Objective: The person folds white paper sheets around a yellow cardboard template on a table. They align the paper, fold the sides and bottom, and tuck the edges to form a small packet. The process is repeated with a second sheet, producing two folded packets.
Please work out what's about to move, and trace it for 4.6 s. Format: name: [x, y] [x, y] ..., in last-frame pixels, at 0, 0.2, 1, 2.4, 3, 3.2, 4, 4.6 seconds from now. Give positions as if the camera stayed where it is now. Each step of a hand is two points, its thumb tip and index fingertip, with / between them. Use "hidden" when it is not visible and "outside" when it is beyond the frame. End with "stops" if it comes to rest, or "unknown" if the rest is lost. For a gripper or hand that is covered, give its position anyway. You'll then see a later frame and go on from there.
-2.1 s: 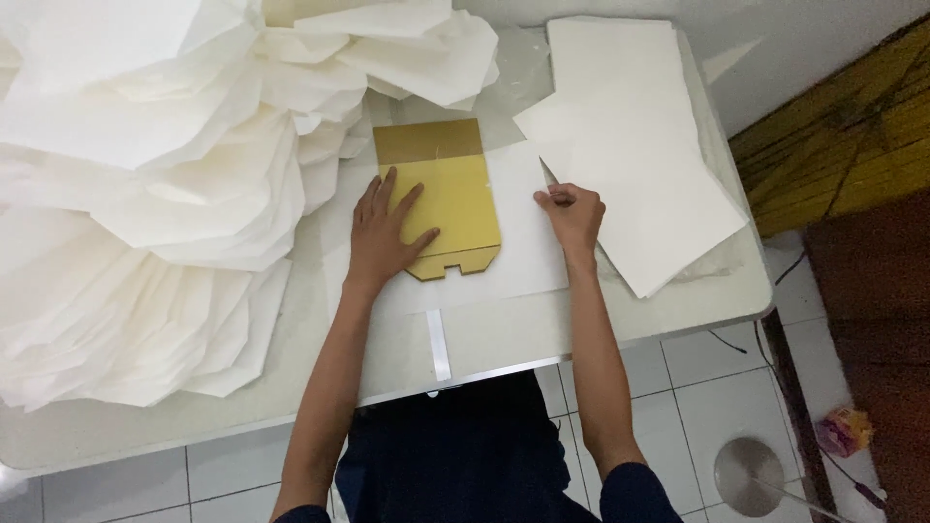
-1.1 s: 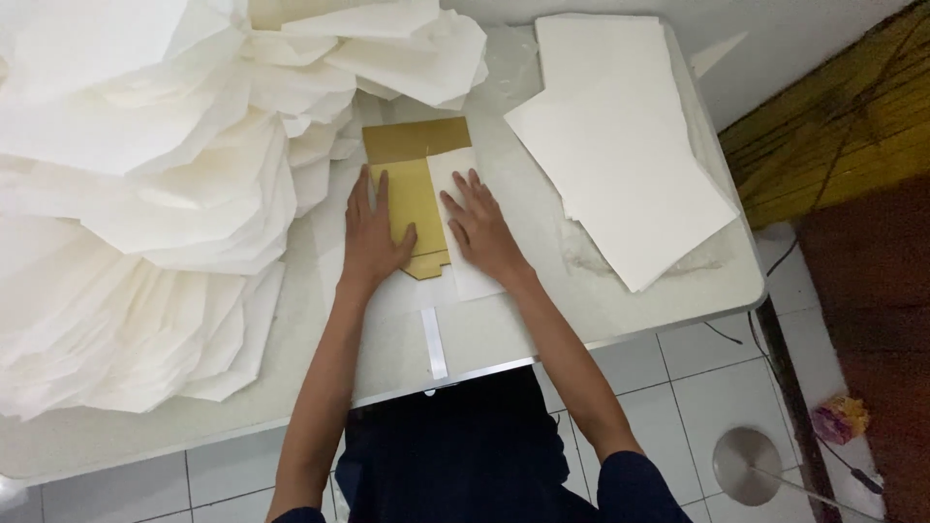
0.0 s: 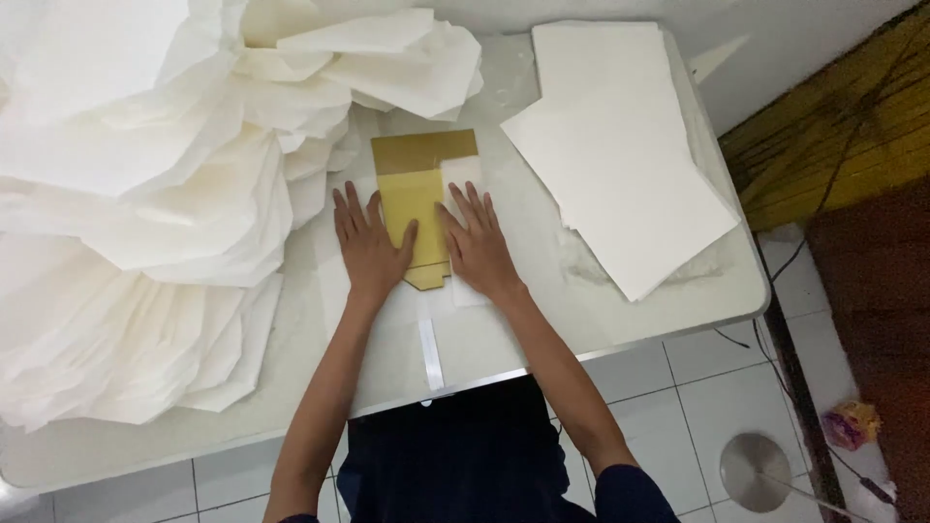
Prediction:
white paper sheet: [458, 254] [467, 259] [449, 237] [506, 250] [510, 245] [510, 246] [451, 242] [446, 241]
left hand: [416, 221]/[375, 193] [419, 221]/[380, 190] [433, 248]/[412, 197] [432, 244]/[410, 198] [431, 244]/[406, 200] [430, 244]/[407, 199] [425, 237]/[409, 197] [426, 236]/[411, 196]
right hand: [447, 231]/[434, 205] [466, 224]/[454, 188] [458, 231]/[455, 197] [519, 202]/[545, 172] [518, 220]/[531, 185] [519, 221]/[529, 187] [459, 225]/[441, 196] [453, 236]/[440, 201]

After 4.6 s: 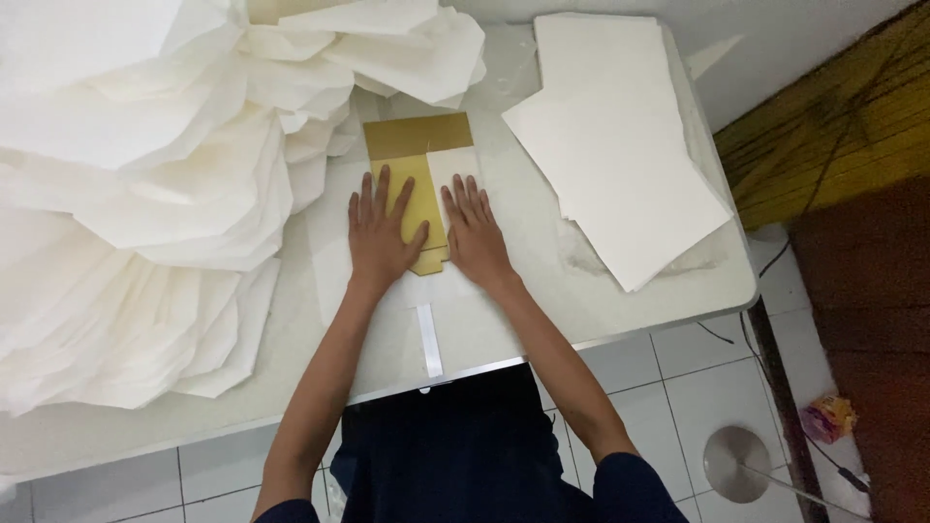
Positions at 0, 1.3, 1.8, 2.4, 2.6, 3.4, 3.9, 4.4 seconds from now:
white paper sheet: [446, 230] [459, 227] [461, 224] [464, 231] [467, 229] [464, 230] [465, 237] [469, 250]
yellow cardboard template: [420, 192] [410, 191] [401, 186] stops
left hand: [426, 224]/[411, 183] [458, 176]/[478, 154] [464, 187]/[479, 168] [472, 175]/[476, 165] [474, 174]/[472, 166] [471, 172]/[474, 167] [462, 181]/[472, 166] [476, 198]/[472, 162]
right hand: [453, 224]/[441, 189] [477, 212]/[479, 180] [478, 206]/[480, 174] [492, 245]/[492, 239] [498, 274]/[499, 267] [479, 207]/[495, 174] [498, 283]/[492, 203] [508, 248]/[498, 214]

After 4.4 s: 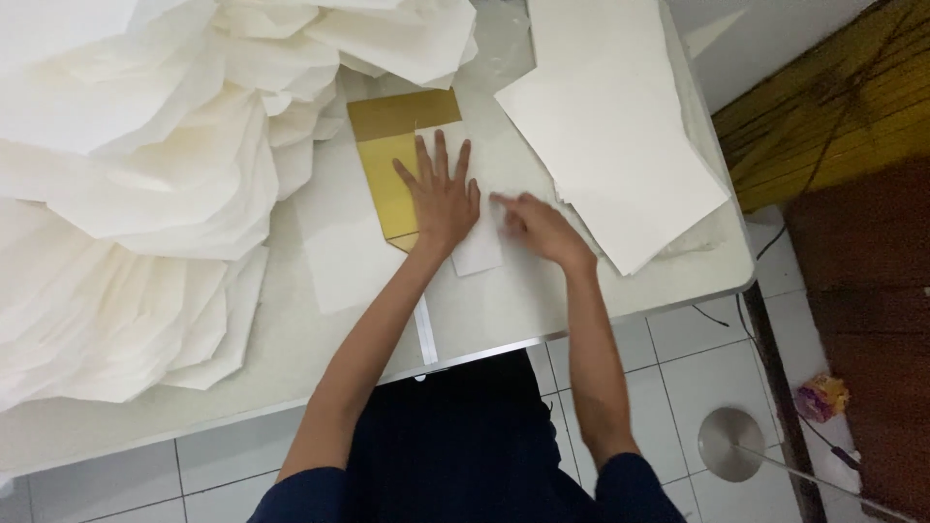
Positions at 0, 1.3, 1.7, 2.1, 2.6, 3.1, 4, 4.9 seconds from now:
white paper sheet: [465, 235] [402, 189] [427, 218] [434, 212] stops
left hand: [472, 181]/[467, 144] [398, 231]/[360, 186] [424, 215]/[413, 187] [440, 219]/[427, 176] [446, 204]/[430, 166] [425, 195]/[418, 162] [441, 201]/[431, 166] [440, 184]/[431, 150]
right hand: [505, 232]/[494, 197] [497, 190]/[473, 147] [485, 187]/[467, 157] [466, 185]/[455, 159] [454, 191]/[449, 161] [455, 189]/[448, 160] [448, 190]/[444, 173] [450, 186]/[440, 161]

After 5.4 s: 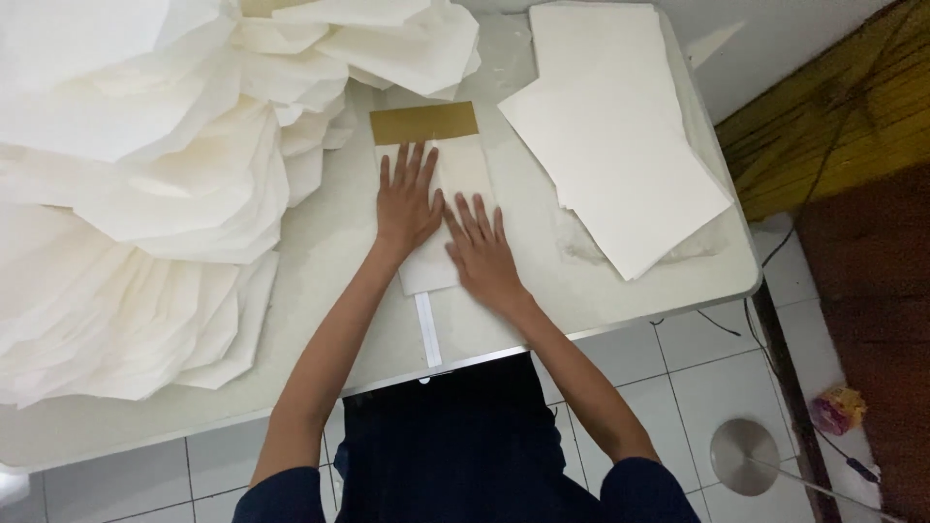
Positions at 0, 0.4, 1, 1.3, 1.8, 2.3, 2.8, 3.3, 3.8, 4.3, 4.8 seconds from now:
left hand: [440, 192]/[436, 152] [441, 194]/[438, 154] [435, 190]/[417, 149] [436, 193]/[416, 149] [435, 282]/[421, 235] [451, 278]/[435, 239] [440, 298]/[429, 248] [446, 299]/[427, 246] [447, 289]/[425, 242] [461, 278]/[431, 242] [433, 260]/[433, 240]
right hand: [449, 243]/[441, 209] [440, 288]/[438, 241] [450, 206]/[441, 188] [439, 188]/[427, 153] [438, 182]/[429, 153] [443, 187]/[455, 141] [484, 292]/[475, 245] [478, 285]/[471, 243] [482, 282]/[467, 236] [472, 262]/[469, 234] [474, 258]/[469, 239]

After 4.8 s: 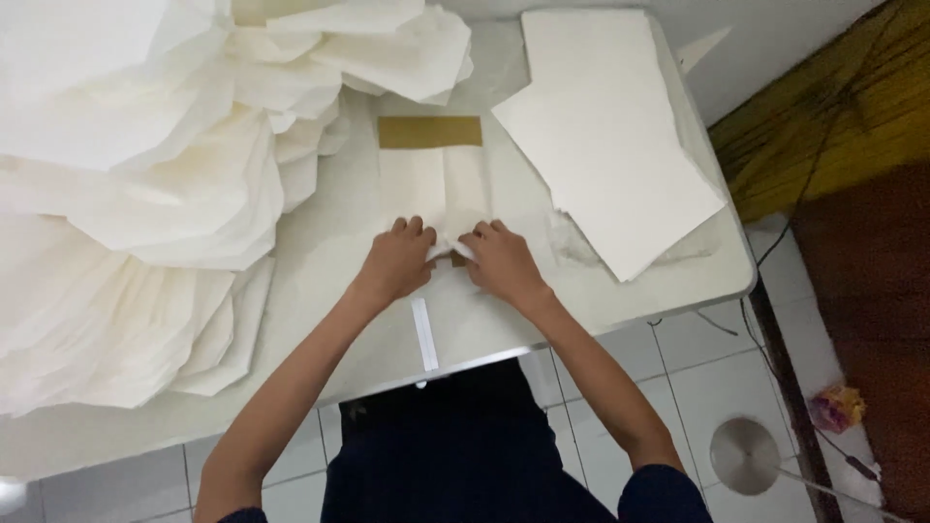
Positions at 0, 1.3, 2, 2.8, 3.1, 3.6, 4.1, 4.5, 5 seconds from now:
white paper sheet: [436, 209] [425, 201] [427, 206] [429, 187] [427, 181] [437, 209] stops
yellow cardboard template: [430, 132] [410, 128] [410, 129] [410, 130] [409, 130] [415, 128] [419, 127] stops
left hand: [428, 265]/[429, 244] [411, 188]/[426, 226] [427, 190]/[427, 222] [453, 218]/[449, 204] [455, 217]/[468, 209] [463, 225]/[459, 159] [402, 250]/[419, 222] [417, 228]/[415, 215] [411, 224]/[414, 194]
right hand: [469, 262]/[464, 243] [441, 236]/[435, 248] [458, 226]/[426, 201] [456, 237]/[478, 166] [455, 239]/[475, 165] [465, 231]/[463, 209] [462, 226]/[464, 221] [456, 225]/[460, 217] [454, 225]/[454, 217]

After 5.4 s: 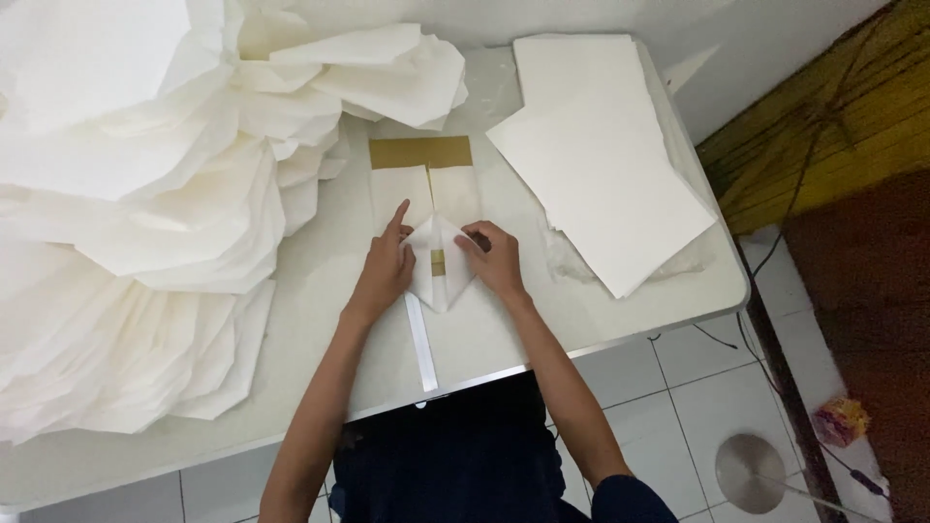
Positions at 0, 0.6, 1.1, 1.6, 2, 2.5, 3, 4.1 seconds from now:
left hand: [405, 248]/[406, 202] [405, 249]/[410, 208] [417, 245]/[438, 215] [430, 232]/[420, 189] [419, 184]/[414, 165] [430, 175]/[415, 161] [432, 211]/[432, 188] [430, 200]/[423, 165]
right hand: [456, 237]/[462, 234] [455, 231]/[459, 231] [451, 226]/[458, 220] [454, 227]/[457, 214] [456, 222]/[448, 207] [453, 222]/[443, 207] [452, 224]/[446, 207] [450, 276]/[441, 267]

